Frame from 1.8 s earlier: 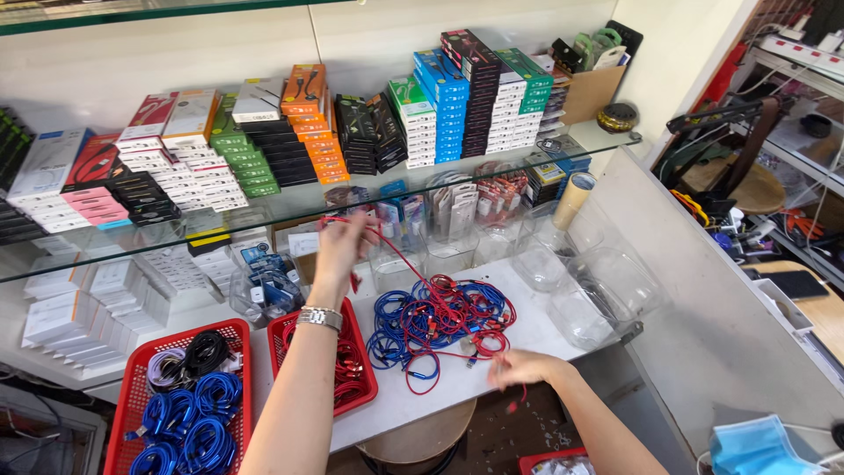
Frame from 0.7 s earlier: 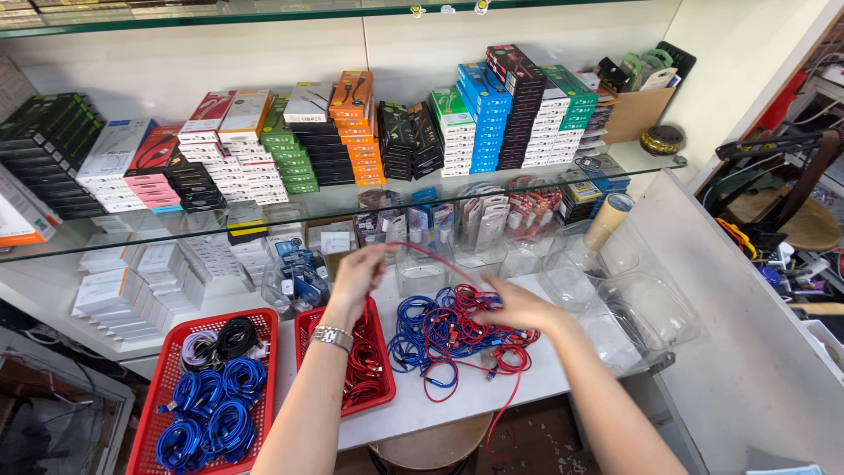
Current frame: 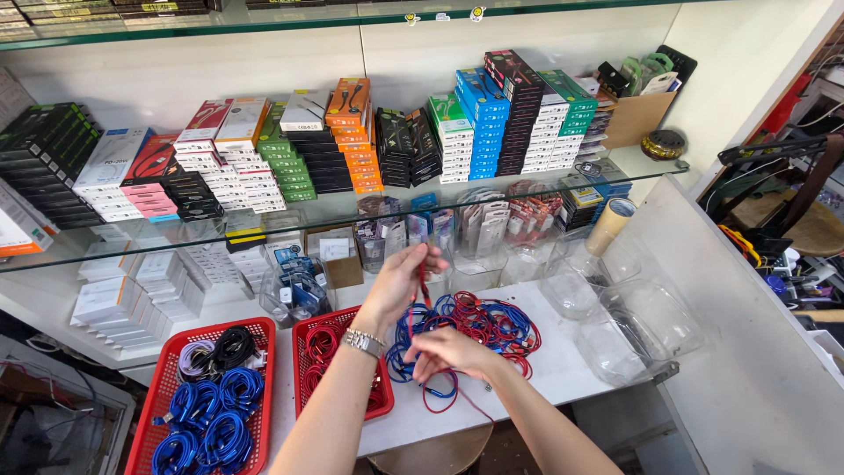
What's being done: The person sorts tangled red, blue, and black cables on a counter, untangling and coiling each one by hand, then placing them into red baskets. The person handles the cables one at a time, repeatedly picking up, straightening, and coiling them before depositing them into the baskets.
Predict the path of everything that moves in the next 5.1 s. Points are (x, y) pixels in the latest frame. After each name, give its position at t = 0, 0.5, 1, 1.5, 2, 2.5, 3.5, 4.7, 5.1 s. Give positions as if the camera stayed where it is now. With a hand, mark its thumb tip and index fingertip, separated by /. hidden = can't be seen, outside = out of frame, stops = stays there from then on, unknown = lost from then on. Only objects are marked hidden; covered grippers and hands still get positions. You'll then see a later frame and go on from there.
red braided cable: (423, 293) (445, 269) (420, 273) (430, 287) (447, 298) (436, 303) (423, 289) (422, 307) (419, 309)
left hand: (420, 245)/(437, 252) (422, 251)/(433, 271) (421, 239)/(433, 228) (421, 267)/(430, 275) (436, 291)/(437, 312) (425, 296)/(423, 312) (404, 262)/(413, 277) (418, 313)/(417, 311) (413, 316)/(415, 314)
right hand: (417, 340)/(413, 361) (489, 237)/(481, 243) (432, 324)/(425, 339) (454, 299)/(444, 305) (477, 270)/(467, 276) (464, 294)/(458, 304) (430, 318)/(422, 317) (431, 312)/(435, 302) (423, 313)/(425, 293)

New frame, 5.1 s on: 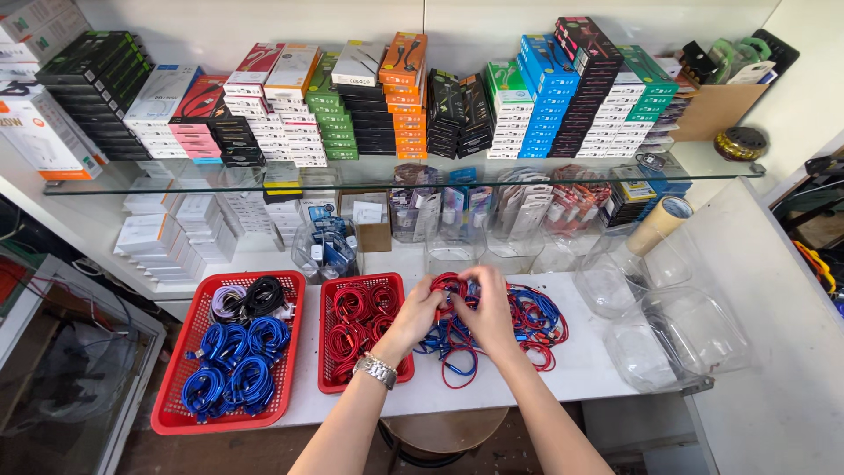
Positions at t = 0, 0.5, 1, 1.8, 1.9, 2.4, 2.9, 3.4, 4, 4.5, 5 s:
red braided cable: (450, 289) (386, 292) (383, 328) (377, 329) stops
blue braided cable: hidden hidden hidden (465, 288) (468, 286) (486, 263) (501, 271) (505, 238) (519, 224) (462, 169) (460, 251)
left hand: (442, 295)/(444, 293) (390, 281)/(389, 286) (372, 326)/(364, 320) (428, 293)/(427, 289) (442, 295)/(441, 294) (446, 299)/(441, 283) (460, 326)/(458, 326) (465, 297)/(458, 263) (503, 240)/(506, 250) (452, 172)/(465, 182) (461, 272)/(463, 279)
right hand: (455, 294)/(460, 274) (407, 295)/(399, 289) (393, 321)/(394, 314) (476, 300)/(478, 289) (468, 293)/(469, 280) (505, 259)/(500, 254) (530, 272)/(526, 262) (522, 225)/(511, 213) (494, 313)/(487, 289) (466, 263)/(456, 273) (495, 251)/(481, 260)

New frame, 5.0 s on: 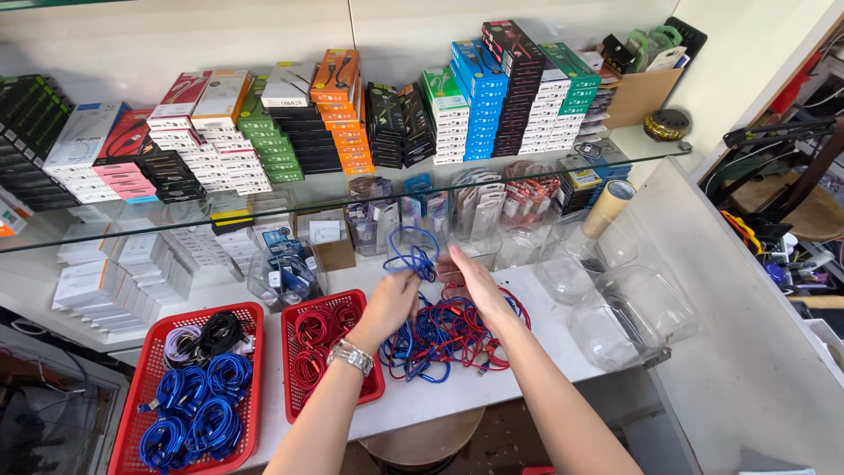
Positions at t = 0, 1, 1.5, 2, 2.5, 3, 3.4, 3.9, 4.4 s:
blue braided cable: (413, 257) (436, 307) (423, 300) (435, 319) (460, 319) (468, 324) (468, 356) (430, 361) (467, 333)
left hand: (417, 278)/(421, 284) (427, 319)/(429, 308) (401, 299)/(405, 299) (434, 322)/(433, 313) (433, 313)/(430, 313) (421, 308)/(421, 307) (454, 350)/(446, 336) (437, 316)/(437, 318) (466, 333)/(468, 331)
right hand: (447, 252)/(437, 264) (444, 274)/(436, 269) (501, 296)/(487, 290) (469, 275)/(461, 286) (498, 316)/(501, 317) (505, 385)/(495, 378) (481, 310)/(475, 320) (451, 381)/(446, 392) (492, 310)/(484, 314)

